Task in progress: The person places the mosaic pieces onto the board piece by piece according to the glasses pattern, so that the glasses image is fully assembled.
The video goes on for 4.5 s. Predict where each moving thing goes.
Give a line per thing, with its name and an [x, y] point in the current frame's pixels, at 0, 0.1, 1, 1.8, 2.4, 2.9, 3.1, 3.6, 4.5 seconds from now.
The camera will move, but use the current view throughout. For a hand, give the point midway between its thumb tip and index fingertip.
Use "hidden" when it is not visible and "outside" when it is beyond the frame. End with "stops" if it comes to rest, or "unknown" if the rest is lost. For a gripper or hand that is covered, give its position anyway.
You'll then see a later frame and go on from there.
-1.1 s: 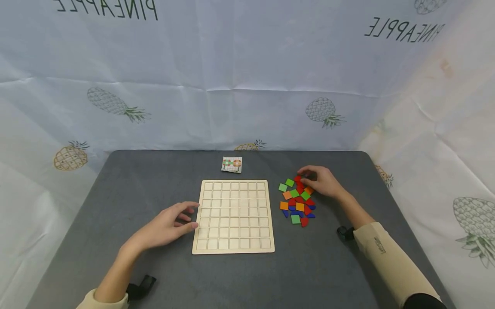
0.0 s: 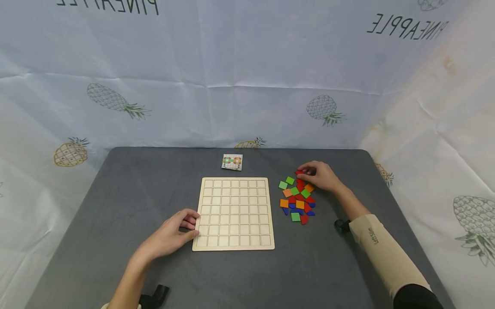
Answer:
red quarter-circle tile: [299, 173] [299, 172] [293, 170] [267, 184] [262, 188] stops
right hand: [300, 174] [300, 174] [294, 173] [267, 188] [261, 193] [263, 193] [267, 190] [281, 187] [287, 193]

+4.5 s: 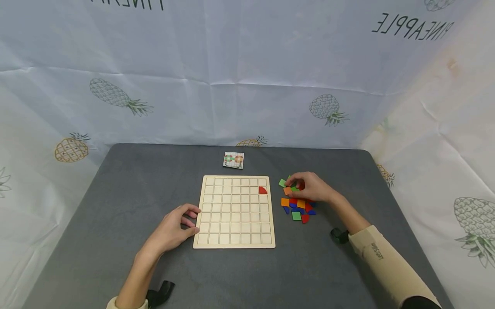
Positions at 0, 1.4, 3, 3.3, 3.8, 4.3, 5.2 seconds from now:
light orange square tile: [288, 191] [262, 188] [254, 190] stops
right hand: [288, 192] [263, 192] [262, 189] [275, 183] [294, 181] [303, 182] [301, 178]

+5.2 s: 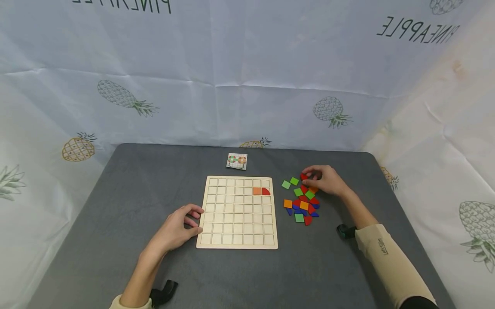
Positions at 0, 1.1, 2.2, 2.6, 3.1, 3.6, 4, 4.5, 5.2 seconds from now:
red quarter-circle tile: [303, 178] [275, 176] [250, 188] [248, 190] stops
right hand: [304, 179] [273, 178] [247, 192] [248, 193] [251, 191] [266, 190] [281, 199] [288, 207] [287, 206]

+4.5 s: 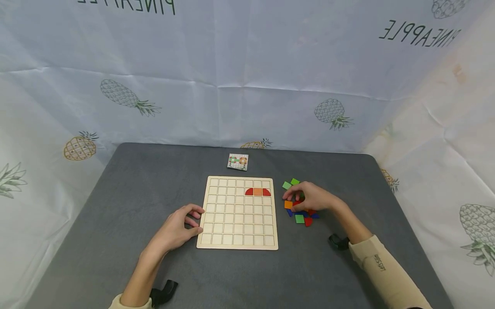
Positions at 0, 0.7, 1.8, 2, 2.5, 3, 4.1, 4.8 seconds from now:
orange square tile: [288, 204] [287, 203] [259, 199] [254, 200] [249, 200] stops
right hand: [289, 208] [288, 206] [259, 203] [254, 203] [248, 202] [249, 203] [254, 210] [264, 205]

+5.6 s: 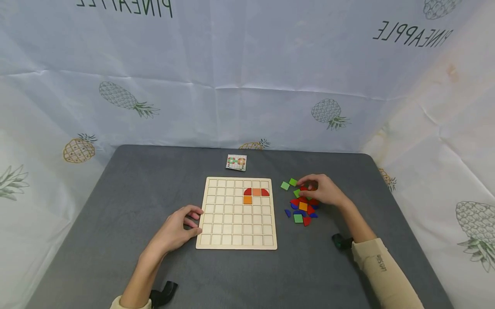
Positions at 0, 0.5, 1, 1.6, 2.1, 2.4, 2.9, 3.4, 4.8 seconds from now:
red quarter-circle tile: [303, 189] [303, 188] [302, 187] [303, 187] [301, 184] [290, 186] [267, 196] [250, 207] [248, 209]
right hand: [300, 191] [304, 190] [304, 191] [303, 190] [302, 189] [291, 190] [266, 199] [248, 211] [263, 203]

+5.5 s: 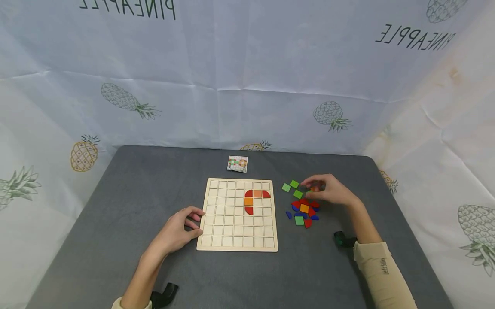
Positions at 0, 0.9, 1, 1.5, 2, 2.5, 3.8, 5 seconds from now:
orange square tile: [316, 190] [317, 189] [316, 188] [295, 191] [269, 203] [259, 211] stops
right hand: [306, 192] [318, 191] [317, 191] [296, 195] [267, 208] [257, 215] [262, 214] [264, 218]

